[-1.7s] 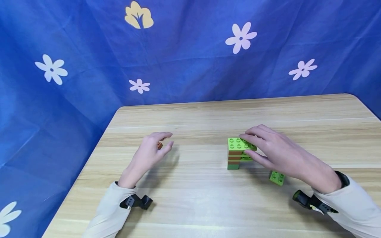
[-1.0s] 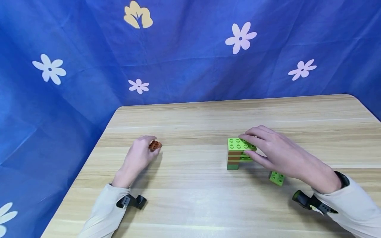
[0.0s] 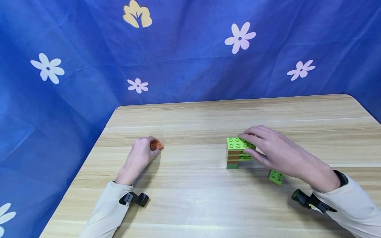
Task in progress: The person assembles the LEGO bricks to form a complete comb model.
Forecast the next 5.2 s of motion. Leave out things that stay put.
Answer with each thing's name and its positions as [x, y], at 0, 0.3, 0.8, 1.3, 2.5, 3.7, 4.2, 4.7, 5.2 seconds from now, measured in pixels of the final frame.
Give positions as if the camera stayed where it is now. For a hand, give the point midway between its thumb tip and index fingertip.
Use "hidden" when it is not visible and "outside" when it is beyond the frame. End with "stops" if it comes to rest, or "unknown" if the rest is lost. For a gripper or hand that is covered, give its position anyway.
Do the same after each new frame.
orange square LEGO brick: [157, 145] [161, 144] [171, 140] [188, 137] [217, 135] [235, 140] [234, 140] [235, 140] [238, 140]
left hand: [147, 147] [153, 145] [162, 141] [178, 137] [207, 135] [226, 142] [224, 141] [225, 142] [227, 144]

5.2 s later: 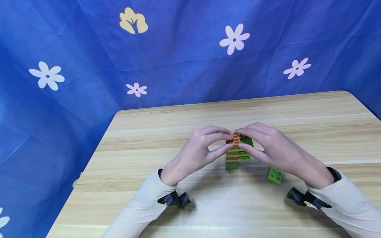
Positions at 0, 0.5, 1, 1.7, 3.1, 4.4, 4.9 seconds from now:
right hand: [226, 140] [224, 140] [224, 142] [224, 142] [224, 141] [244, 143] [267, 166]

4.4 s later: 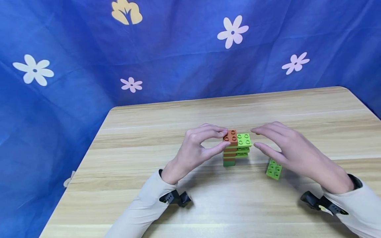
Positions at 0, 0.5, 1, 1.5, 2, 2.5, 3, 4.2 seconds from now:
lime green flat LEGO plate: [274, 169] [274, 169] [272, 165] [270, 155] [268, 133] [258, 129] [244, 134] [238, 134]
left hand: [218, 142] [218, 142] [218, 142] [219, 141] [218, 140] [218, 140] [216, 137] [212, 130]
right hand: [245, 139] [268, 162] [265, 168] [262, 154] [258, 134] [250, 129] [236, 134] [230, 136]

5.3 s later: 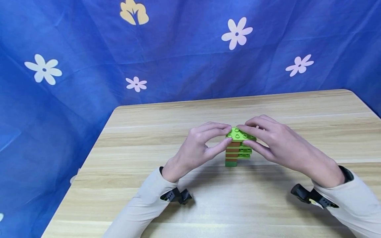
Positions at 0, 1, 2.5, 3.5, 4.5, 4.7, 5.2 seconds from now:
orange square LEGO brick: [233, 144] [233, 144] [233, 142] [231, 135] [228, 135] [228, 136] [227, 140]
lime green flat LEGO plate: [240, 135] [240, 135] [240, 133] [239, 127] [233, 129] [233, 131] [232, 136]
green and orange LEGO comb assembly: [236, 153] [236, 153] [236, 151] [235, 155] [232, 159] [232, 159] [233, 162]
left hand: [222, 137] [222, 138] [217, 141] [216, 135] [216, 142] [217, 146] [218, 150]
right hand: [231, 135] [231, 135] [244, 140] [240, 137] [234, 141] [233, 143] [232, 146]

